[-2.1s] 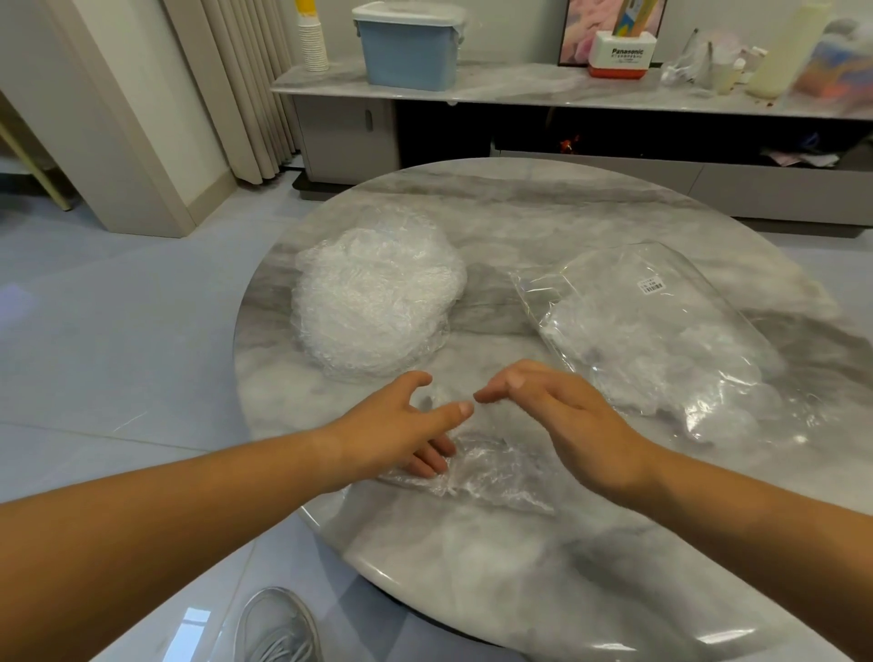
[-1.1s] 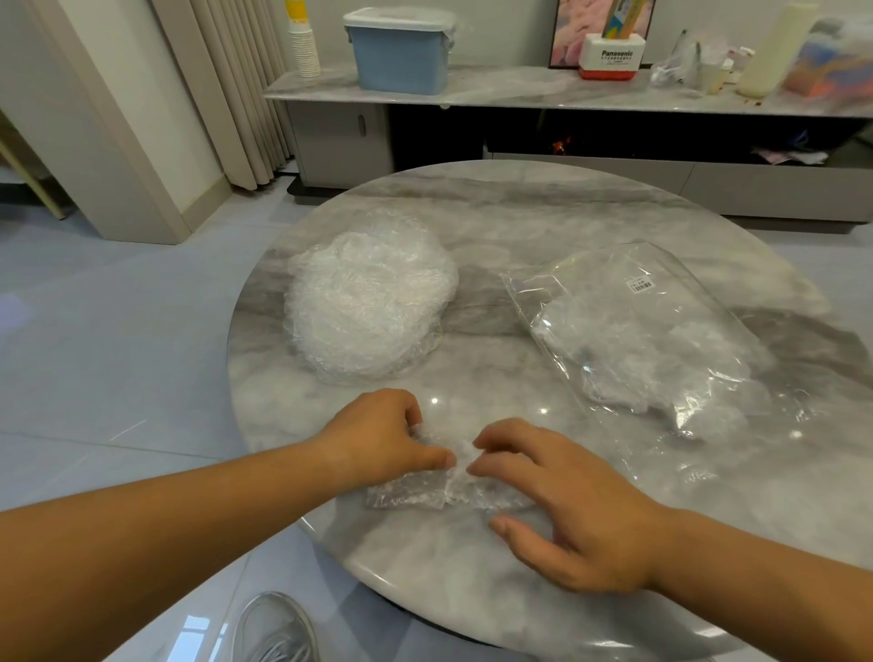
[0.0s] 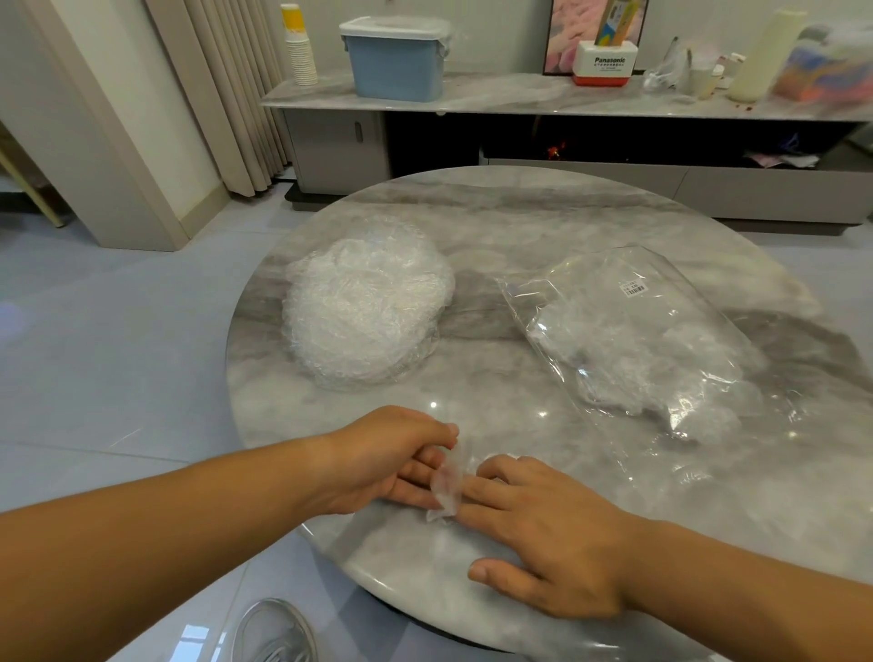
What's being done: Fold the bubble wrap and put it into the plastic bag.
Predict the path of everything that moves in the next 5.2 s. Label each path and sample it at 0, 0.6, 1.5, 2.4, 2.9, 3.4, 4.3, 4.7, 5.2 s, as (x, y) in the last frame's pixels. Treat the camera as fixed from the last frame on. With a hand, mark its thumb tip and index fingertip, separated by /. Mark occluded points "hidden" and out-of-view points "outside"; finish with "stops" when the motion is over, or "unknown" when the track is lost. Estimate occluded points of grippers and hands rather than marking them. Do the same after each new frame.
clear crinkled plastic wrap piece: (450, 480) (446, 479) (459, 489) (486, 428) (495, 442) (474, 458) (672, 426) (772, 491) (779, 473)
left hand: (461, 436)/(460, 453) (447, 428)/(462, 439) (472, 464)/(454, 426) (483, 417)/(482, 409) (485, 434)/(488, 430) (493, 434)/(494, 438) (583, 382)/(577, 399) (745, 520)/(709, 478) (743, 527)/(721, 422)
right hand: (468, 566)/(448, 514) (473, 575)/(431, 499) (508, 560)/(486, 516) (542, 364)/(504, 382) (553, 408)/(502, 404) (514, 526)/(482, 467) (734, 367)/(672, 405) outside/(780, 482) (860, 394)/(793, 458)

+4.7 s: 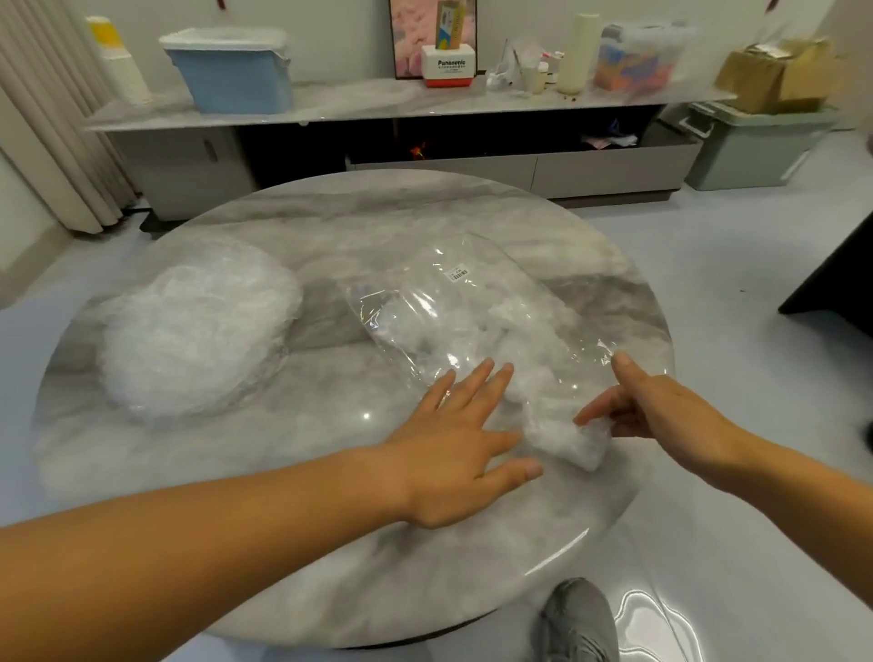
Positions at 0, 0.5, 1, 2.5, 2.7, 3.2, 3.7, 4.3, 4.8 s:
clear crinkled plastic wrap piece: (570, 431) (601, 412) (608, 367) (549, 330) stops
clear plastic bag with barcode label: (471, 328) (481, 328) (463, 324) (451, 322) (443, 323) (439, 323) (428, 318) stops
left hand: (537, 463)/(527, 432) (542, 470)/(529, 381) (524, 478)/(519, 391) (490, 465)/(502, 382) (479, 470)/(491, 390) (473, 475)/(490, 404) (418, 419)/(431, 367) (200, 336)/(206, 361) (248, 435)/(251, 409)
right hand: (621, 351)/(575, 422) (629, 334)/(598, 398) (656, 313)/(619, 363) (623, 296)/(564, 334) (604, 294)/(555, 334) (592, 302)/(588, 322) (528, 291)/(542, 321) (250, 359)/(261, 370) (324, 368)/(354, 393)

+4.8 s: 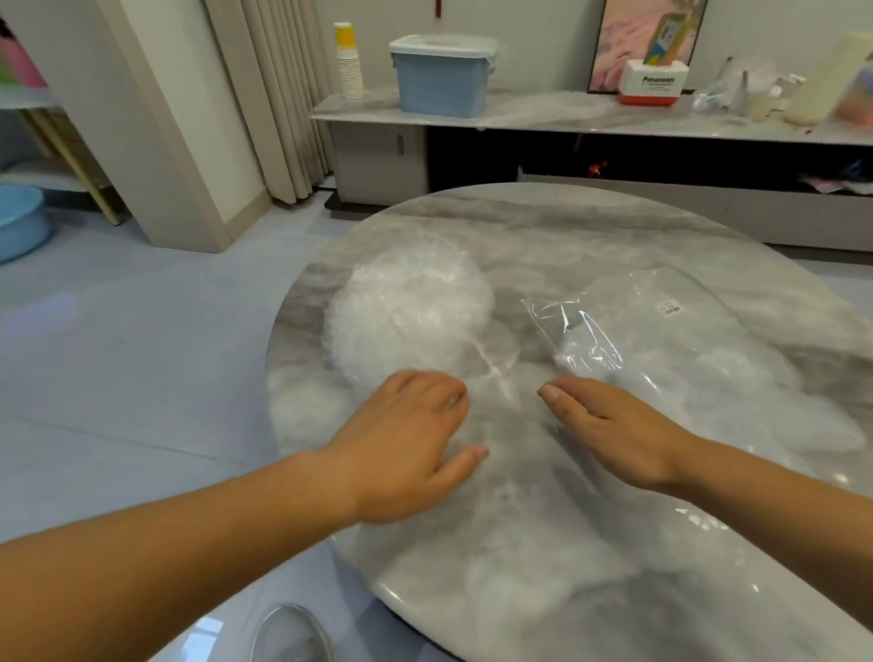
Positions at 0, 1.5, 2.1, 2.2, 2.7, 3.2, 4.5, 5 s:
clear crinkled plastic wrap piece: (457, 366) (495, 474) (492, 481) (491, 480) (495, 482) (501, 479) (475, 522) (466, 531)
left hand: (482, 443)/(461, 410) (477, 542)/(470, 515) (457, 481)/(450, 472) (459, 485)/(446, 468) (469, 472)/(454, 443) (492, 466)/(462, 392) (471, 495)/(470, 450) (497, 497)/(476, 458)
right hand: (546, 391)/(558, 421) (563, 559)/(520, 525) (546, 517)/(535, 533) (537, 522)/(549, 552) (543, 536)/(520, 521) (527, 464)/(527, 432) (533, 612)/(497, 522) (517, 637)/(486, 551)

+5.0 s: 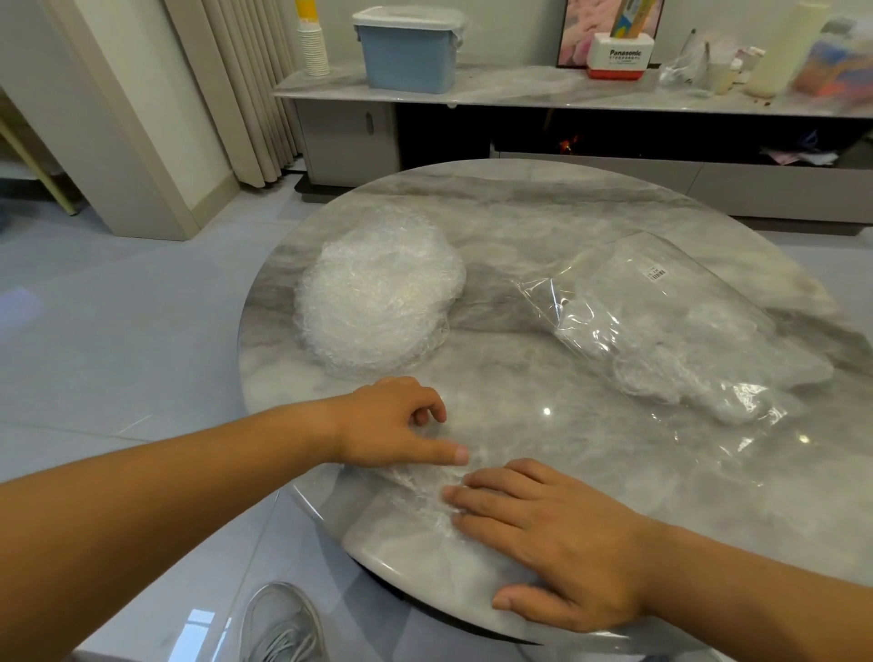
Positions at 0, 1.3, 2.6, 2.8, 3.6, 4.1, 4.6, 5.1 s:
clear crinkled plastic wrap piece: (439, 491) (436, 447) (492, 450) (493, 450) (507, 421) (516, 443) (530, 434) (525, 419)
left hand: (467, 457)/(448, 425) (451, 427)/(404, 420) (461, 438)/(488, 420) (481, 432)/(475, 401) (506, 419)/(499, 408) (519, 444)/(501, 427) (522, 428)/(522, 434) (501, 399)/(512, 402)
right hand: (488, 583)/(459, 510) (468, 492)/(455, 473) (510, 505)/(503, 486) (521, 514)/(509, 490) (569, 387)/(538, 390) (568, 364)/(509, 404) (595, 354)/(531, 376) (576, 411)/(524, 403)

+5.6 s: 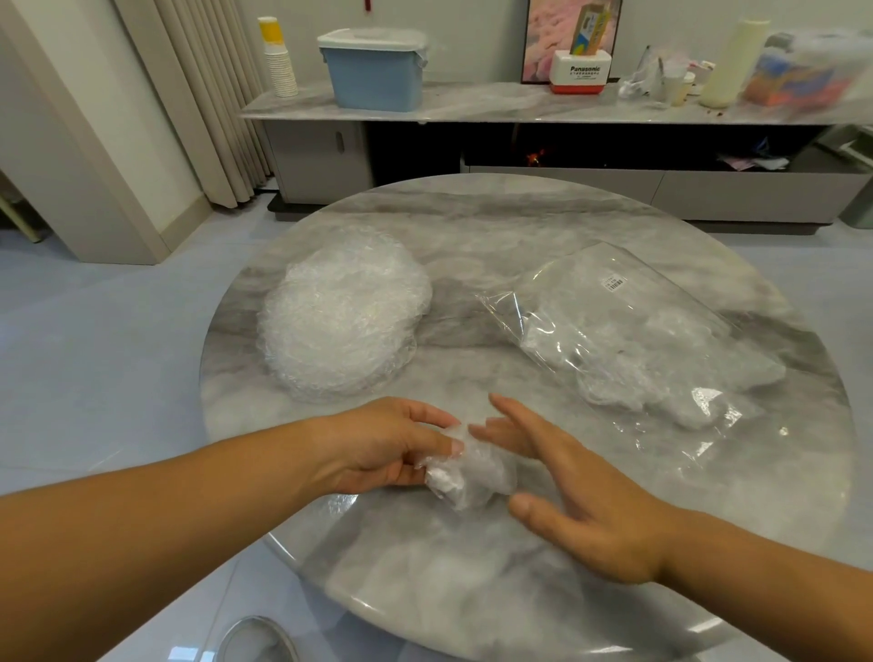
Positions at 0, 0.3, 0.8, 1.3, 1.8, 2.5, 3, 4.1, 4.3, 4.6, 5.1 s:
clear crinkled plastic wrap piece: (471, 471) (475, 451) (509, 431) (646, 440) (796, 399) (784, 434) (739, 389) (696, 363) hidden hidden hidden
clear plastic bag with barcode label: (623, 337) (623, 337) (623, 337) (623, 337) (623, 337) (622, 324) (627, 325) (593, 335) (603, 336) (607, 335) (614, 337)
left hand: (460, 456)/(460, 433) (469, 453)/(466, 412) (500, 431)/(498, 425) (639, 422)/(626, 406) (757, 514)/(727, 447) (726, 488)/(671, 387) (724, 507)/(689, 402) (702, 527)/(681, 426) (689, 510)/(675, 413) (690, 508)/(676, 410) (684, 510)/(671, 420)
right hand: (503, 504)/(487, 400) (516, 410)/(480, 452) (549, 408)/(519, 432) (675, 397)/(642, 424) (862, 343)/(786, 379) (871, 361)/(792, 421) (829, 337)/(745, 386) (789, 304)/(705, 330) (795, 315)/(728, 341) (804, 339)/(732, 350) (794, 359)/(761, 379)

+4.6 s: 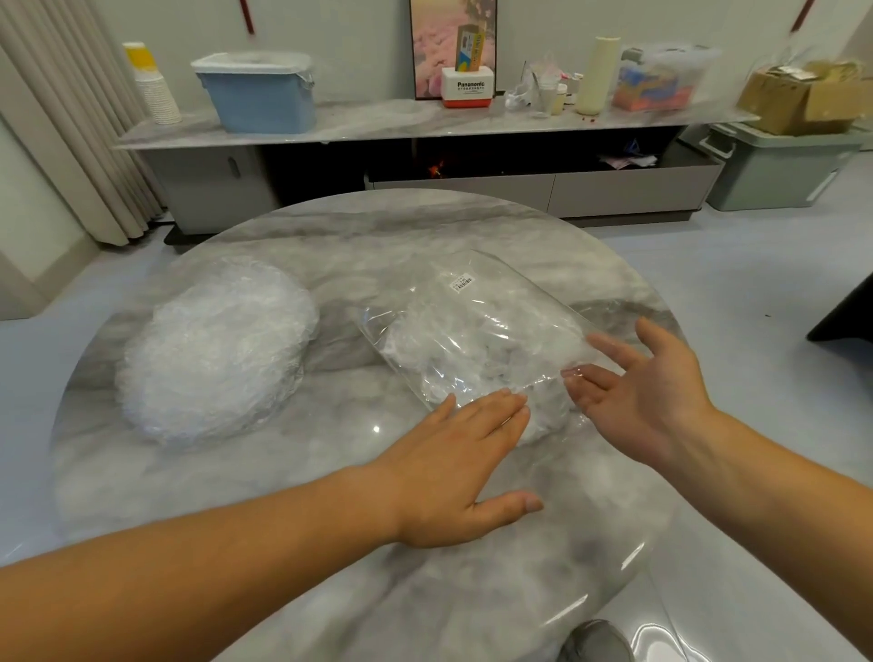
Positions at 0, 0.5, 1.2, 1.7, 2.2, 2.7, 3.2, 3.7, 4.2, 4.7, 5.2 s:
clear crinkled plastic wrap piece: hidden hidden hidden hidden hidden (268, 369) (313, 464) (313, 477) (313, 481) (319, 463) (322, 462)
left hand: (534, 498)/(530, 404) (529, 501)/(528, 415) (464, 467)/(472, 405) (212, 382)/(228, 379) (235, 365)/(236, 373) (283, 501)/(291, 424) (317, 609)/(347, 511) (280, 593)/(314, 506) (264, 596)/(291, 525) (275, 593)/(306, 572) (307, 490)/(293, 499)
right hand: (630, 323)/(581, 339) (625, 342)/(607, 363) (576, 303)/(561, 322) (293, 417)/(298, 430) (318, 427)/(336, 443) (339, 443)/(338, 434) (353, 540)/(355, 545) (349, 579)/(358, 577) (361, 584)/(366, 579) (364, 515)/(346, 522) (353, 476)/(347, 469)

